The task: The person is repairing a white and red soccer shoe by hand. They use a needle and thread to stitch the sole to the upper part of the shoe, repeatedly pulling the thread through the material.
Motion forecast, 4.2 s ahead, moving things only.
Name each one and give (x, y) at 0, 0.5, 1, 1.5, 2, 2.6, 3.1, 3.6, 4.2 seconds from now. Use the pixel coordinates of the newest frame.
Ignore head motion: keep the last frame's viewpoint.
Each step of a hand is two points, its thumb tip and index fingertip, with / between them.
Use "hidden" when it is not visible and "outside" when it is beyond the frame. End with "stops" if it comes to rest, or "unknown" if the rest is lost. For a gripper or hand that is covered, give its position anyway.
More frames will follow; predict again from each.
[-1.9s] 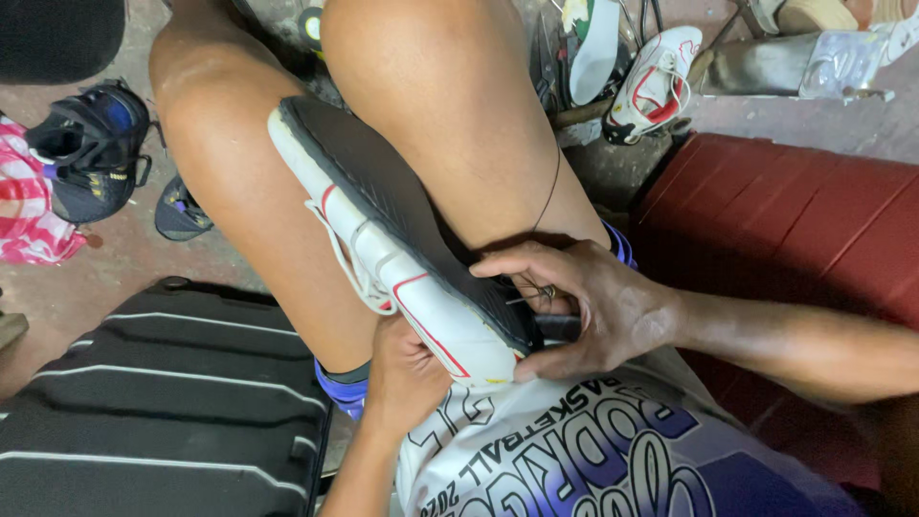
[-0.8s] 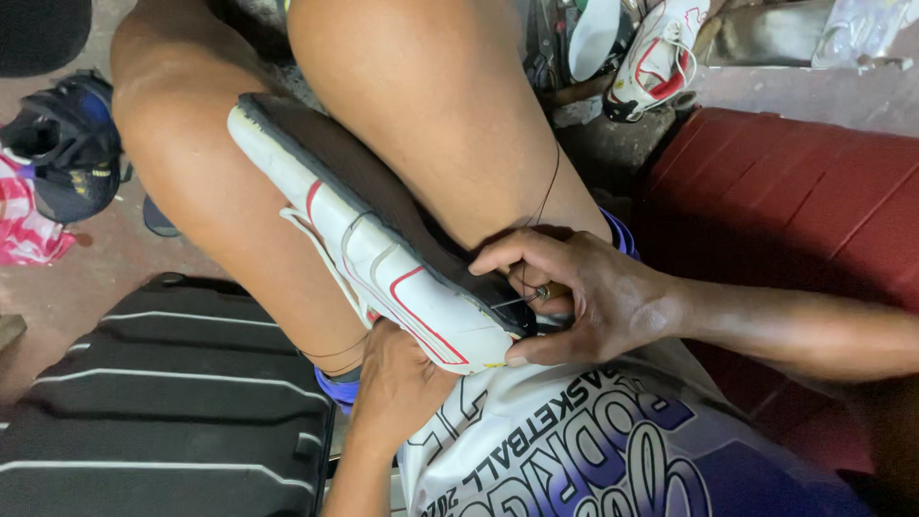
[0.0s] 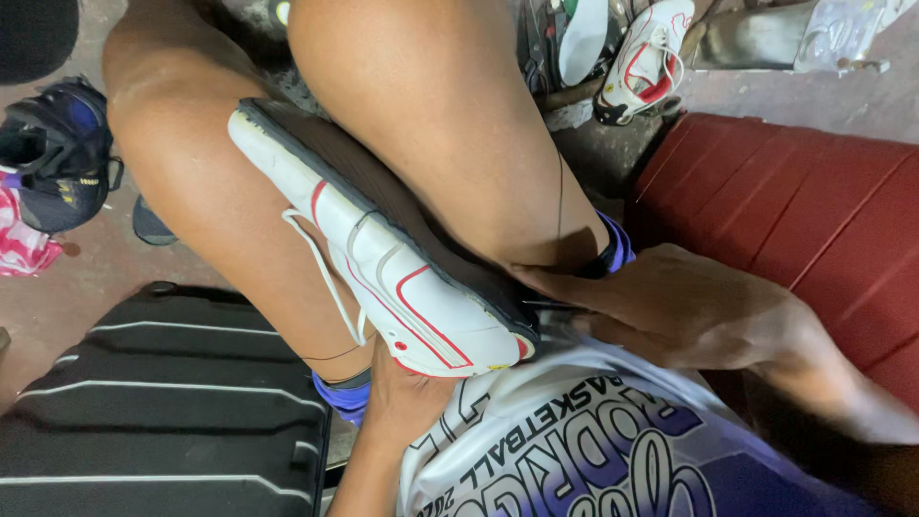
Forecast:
white and red soccer shoe with black sole: (381, 247) (392, 239) (389, 250) (390, 263) (386, 244) (219, 281) (193, 270) (178, 267) (191, 259)
stitching awl needle: (553, 304) (550, 289) (546, 272) (542, 253) (546, 235) (597, 250) (548, 337) (485, 358) (481, 336)
black thread: (560, 208) (586, 197) (586, 198) (587, 200) (579, 187) (566, 219) stops
left hand: (471, 347)/(473, 326) (478, 344)/(469, 317) (468, 351)/(463, 313) (484, 363)/(461, 328) (518, 348)/(501, 331) (406, 419)/(345, 264) (401, 411)/(358, 292) (408, 392)/(376, 307) (434, 377)/(417, 337)
right hand: (581, 323)/(516, 270) (580, 288)/(539, 255) (582, 259)/(579, 262) (525, 275)/(561, 290) (550, 251)/(557, 291) (620, 273)/(588, 234) (531, 351)/(508, 330) (549, 355)/(497, 349) (552, 344)/(494, 321)

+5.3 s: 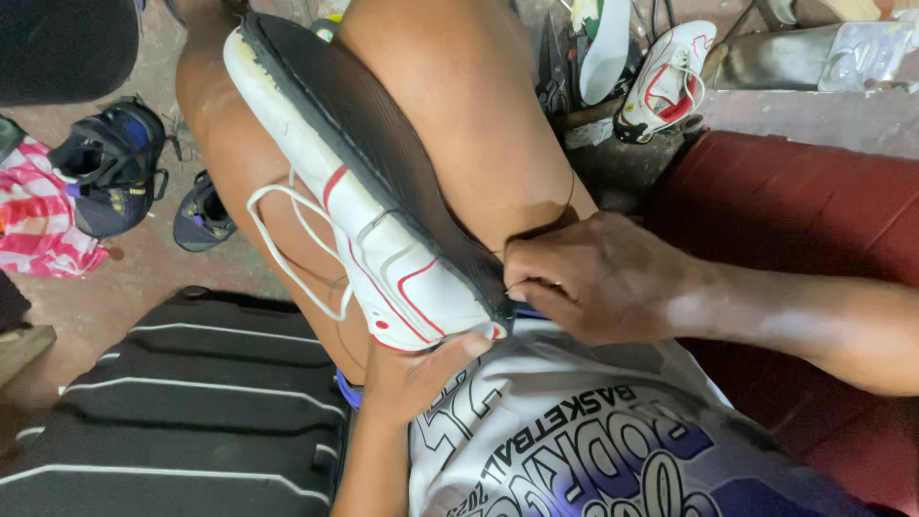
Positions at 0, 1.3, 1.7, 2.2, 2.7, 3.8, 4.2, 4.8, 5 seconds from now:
white and red soccer shoe with black sole: (370, 198) (402, 200) (379, 219) (387, 218) (384, 226) (365, 225) (363, 243) (359, 251) (356, 247)
stitching awl needle: (514, 292) (542, 291) (542, 292) (542, 293) (542, 295) (558, 295) (564, 296) (586, 300) (510, 324)
black thread: (567, 204) (567, 204) (542, 226) (547, 222) (542, 225) (548, 219) (579, 214) (507, 258) (583, 229)
left hand: (474, 331)/(466, 310) (446, 318)/(451, 324) (474, 324)/(472, 311) (474, 322)/(468, 298) (467, 329)/(463, 301) (528, 313)/(524, 299) (440, 357)/(412, 291) (552, 391)/(508, 256) (562, 391)/(476, 247)
right hand: (521, 285)/(527, 282) (557, 294)/(544, 285) (565, 301)/(543, 289) (572, 308)/(552, 293) (551, 315)/(582, 273) (597, 357)/(603, 300) (553, 339)/(543, 292) (566, 356)/(584, 344) (514, 345)/(536, 328)

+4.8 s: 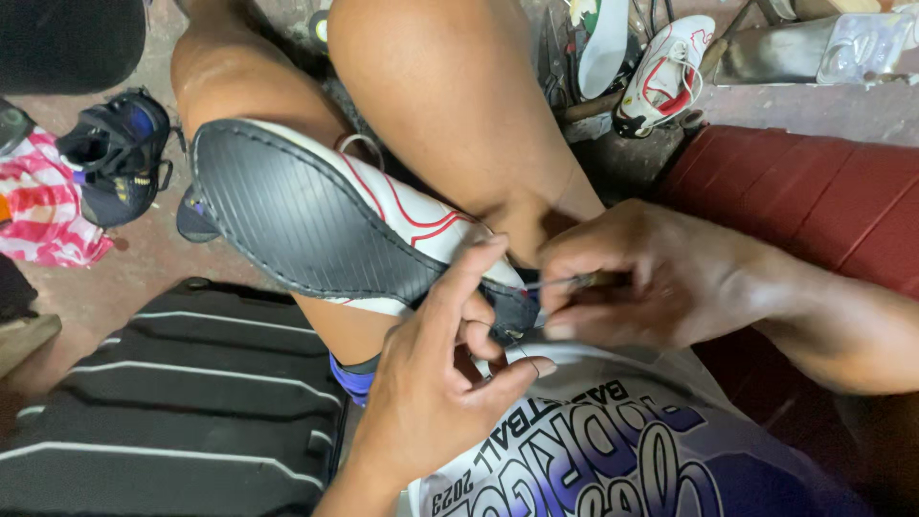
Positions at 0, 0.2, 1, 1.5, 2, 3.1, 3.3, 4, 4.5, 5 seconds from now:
white and red soccer shoe with black sole: (347, 230) (343, 225) (332, 236) (335, 239) (335, 239) (335, 239) (335, 239) (344, 234) (361, 277) (358, 266)
stitching awl needle: (572, 281) (499, 308) (543, 280) (576, 259) (511, 321) (502, 355) (484, 345) (516, 293) (536, 284) (539, 280)
black thread: (491, 237) (565, 208) (523, 205) (525, 189) (534, 199) (529, 208) (525, 204) (530, 181) stops
left hand: (540, 373)/(495, 239) (550, 373)/(463, 228) (537, 347)/(421, 206) (363, 330)/(337, 320) (416, 352)/(422, 329) (457, 370)/(447, 370) (465, 385)/(455, 379) (415, 317)/(395, 307) (440, 344)/(452, 340) (455, 358)/(451, 342)
right hand: (551, 336)/(570, 325) (503, 328)/(525, 311) (561, 298)/(517, 246) (588, 284)/(537, 267) (539, 320)/(529, 302) (534, 353)/(526, 334) (519, 346)/(514, 332) (486, 385)/(485, 242) (528, 363)/(480, 273) (526, 361)/(477, 278)

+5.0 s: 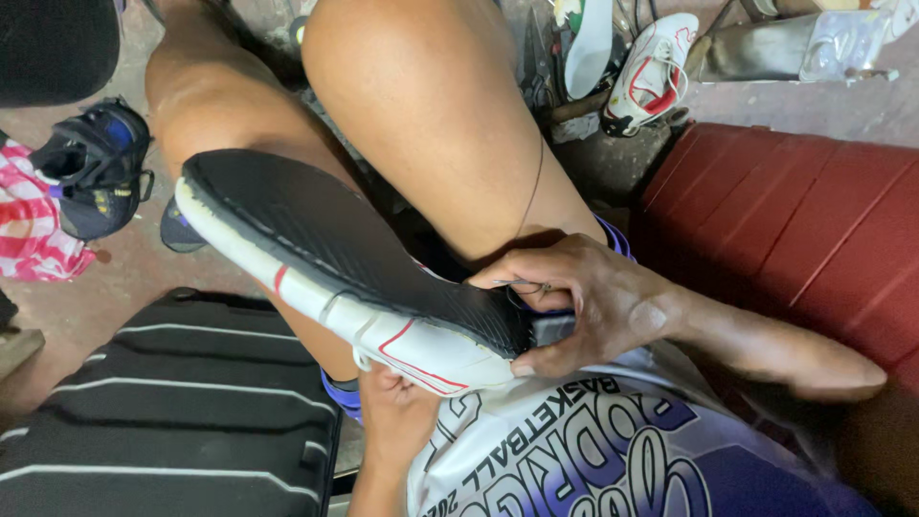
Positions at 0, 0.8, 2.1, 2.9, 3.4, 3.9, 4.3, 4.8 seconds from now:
white and red soccer shoe with black sole: (356, 276) (363, 295) (360, 268) (353, 235) (367, 244) (374, 249) (367, 226) (350, 250)
stitching awl needle: (540, 289) (547, 293) (548, 271) (551, 278) (619, 182) (573, 221) (547, 230) (601, 158)
black thread: (534, 190) (548, 199) (554, 182) (566, 194) (573, 165) (584, 186) (567, 182) (523, 194)
left hand: (453, 365)/(448, 348) (462, 382)/(450, 358) (474, 346)/(472, 333) (458, 332)/(457, 323) (474, 352)/(473, 331) (469, 355)/(467, 333) (482, 337)/(459, 306) (383, 375)/(390, 282)
right hand: (526, 371)/(476, 286) (533, 374)/(480, 292) (522, 346)/(480, 242) (554, 318)/(562, 281) (606, 212)/(608, 248) (537, 246)/(560, 271) (519, 259)/(544, 279) (632, 198)/(586, 209)

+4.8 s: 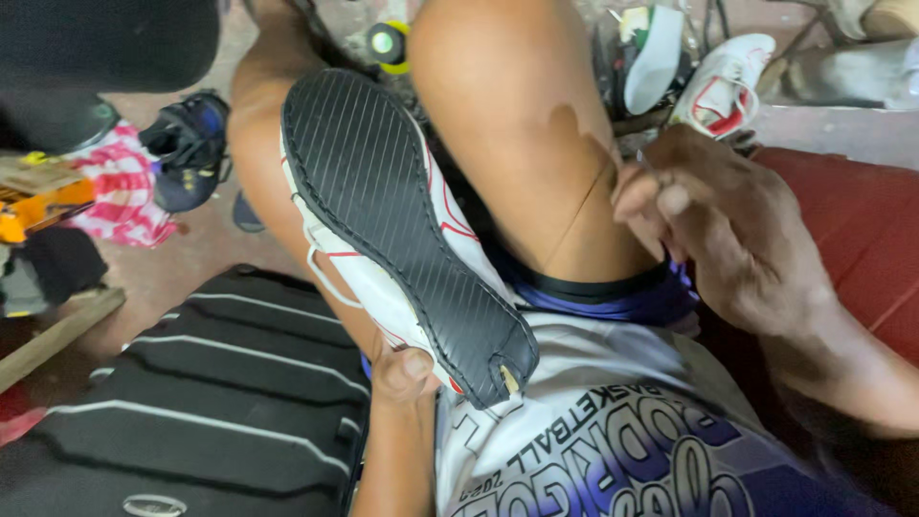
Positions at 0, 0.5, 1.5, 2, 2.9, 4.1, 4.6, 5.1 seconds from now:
white and red soccer shoe with black sole: (399, 241) (353, 234) (395, 180) (414, 182) (466, 180) (451, 235) (443, 231) (452, 248)
stitching awl needle: (643, 164) (515, 355) (526, 292) (541, 285) hidden (575, 312) (570, 316) (575, 321)
black thread: (577, 213) (577, 213) (577, 213) (577, 213) (577, 213) (564, 190) stops
left hand: (420, 360)/(432, 275) (402, 371)/(378, 257) (488, 307)/(460, 265) (496, 308)/(496, 301) (424, 344)/(427, 340) (504, 345)/(498, 319) (506, 343)/(494, 311) (504, 353)/(498, 319)
right hand: (672, 203)/(626, 212) (574, 363)/(531, 350) (559, 311)/(535, 286) (554, 283)/(568, 283) (623, 265)/(607, 260) (584, 315)/(586, 306) (587, 321)/(586, 308) (592, 323)/(587, 312)

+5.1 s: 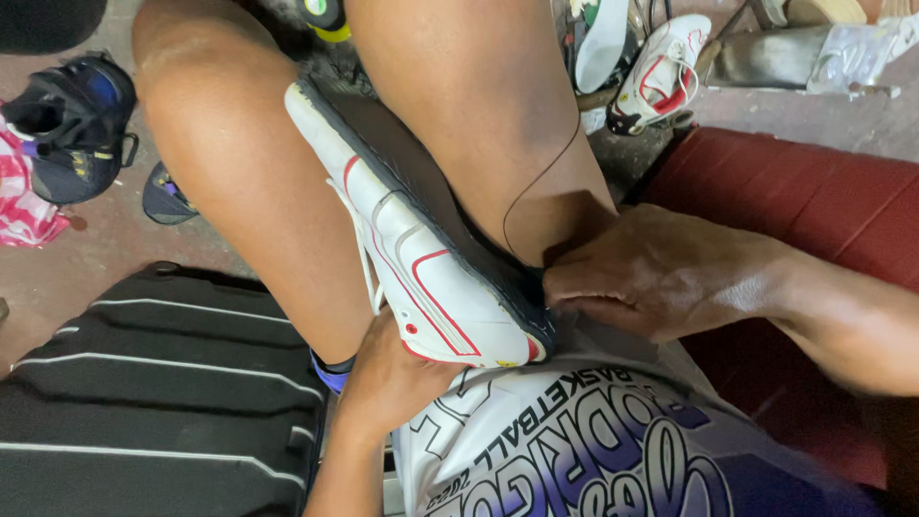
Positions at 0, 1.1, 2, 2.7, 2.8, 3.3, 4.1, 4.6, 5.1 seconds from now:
white and red soccer shoe with black sole: (416, 237) (413, 232) (426, 226) (429, 209) (416, 203) (394, 206) (405, 201) (389, 202) (391, 207)
stitching awl needle: (554, 312) hidden hidden hidden (573, 257) (613, 320) (558, 339) hidden hidden
black thread: (537, 180) (534, 181) (522, 170) (562, 151) (560, 153) (575, 171) (561, 181) (566, 199) (564, 202)
left hand: (476, 348)/(468, 312) (485, 341)/(473, 298) (506, 358)/(479, 327) (526, 346)/(523, 333) (501, 360)/(496, 350) (527, 367)/(517, 290) (561, 379)/(526, 269) (570, 380)/(503, 243) (566, 370)/(498, 232)
right hand: (571, 313)/(566, 302) (565, 318)/(570, 296) (601, 287)/(607, 250) (568, 320)/(518, 225) (545, 332)/(502, 229) (613, 352)/(614, 343) (557, 358)/(562, 338) (689, 176)/(693, 149) (586, 338)/(541, 283)

